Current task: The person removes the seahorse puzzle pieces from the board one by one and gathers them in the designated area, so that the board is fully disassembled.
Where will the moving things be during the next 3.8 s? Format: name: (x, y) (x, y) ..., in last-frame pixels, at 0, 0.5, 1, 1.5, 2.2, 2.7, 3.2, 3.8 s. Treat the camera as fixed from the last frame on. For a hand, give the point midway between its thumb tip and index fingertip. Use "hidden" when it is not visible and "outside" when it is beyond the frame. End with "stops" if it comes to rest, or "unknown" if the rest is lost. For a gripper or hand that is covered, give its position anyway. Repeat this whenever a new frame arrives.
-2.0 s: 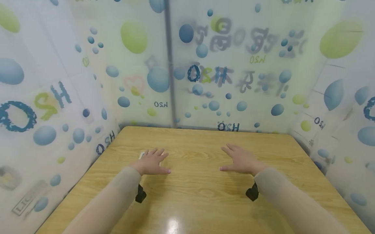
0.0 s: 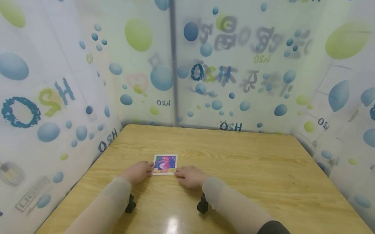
seahorse puzzle board with white frame: (165, 164) (174, 166) (184, 168) (197, 170) (210, 173) (211, 173) (213, 176) (213, 176)
blue corner puzzle piece: (159, 159) (168, 160) (178, 161) (190, 163) (202, 166) (204, 166) stops
pink seahorse head puzzle piece: (166, 159) (174, 160) (185, 162) (197, 164) (209, 167) (211, 167) stops
left hand: (151, 171) (160, 172) (170, 173) (183, 177) (194, 182) (198, 182) (206, 190) (206, 187)
right hand: (172, 177) (183, 179) (194, 181) unknown

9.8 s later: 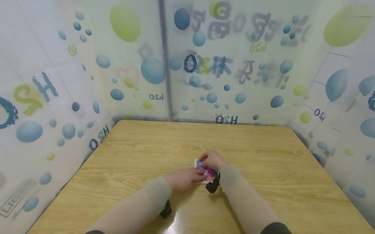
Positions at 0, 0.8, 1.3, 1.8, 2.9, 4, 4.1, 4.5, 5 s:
blue corner puzzle piece: (199, 164) (200, 163) (200, 163) (200, 162) (200, 163) (200, 161) (201, 161) (202, 159) (214, 155)
right hand: (197, 164) (196, 163) (197, 162) (197, 162) (198, 163) (199, 159) (199, 159) (201, 157) (212, 153)

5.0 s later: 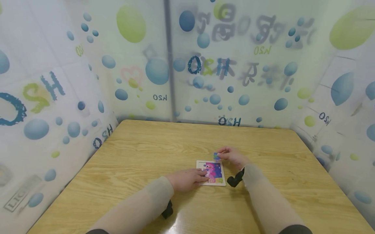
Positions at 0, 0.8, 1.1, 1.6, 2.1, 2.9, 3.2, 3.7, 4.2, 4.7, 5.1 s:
blue corner puzzle piece: (217, 156) (235, 157) stops
right hand: (214, 154) (233, 155) (233, 156) (232, 157) (232, 157) (227, 154) (222, 154) (213, 156) (204, 160) (201, 164) (201, 166)

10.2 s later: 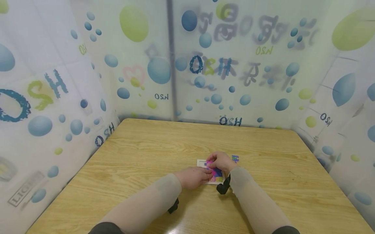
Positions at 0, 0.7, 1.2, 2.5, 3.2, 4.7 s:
pink seahorse head puzzle piece: (210, 161) (211, 161) (210, 163) (213, 159) (235, 157) (247, 160)
right hand: (204, 164) (205, 163) (207, 163) (209, 157) (231, 155) (244, 159)

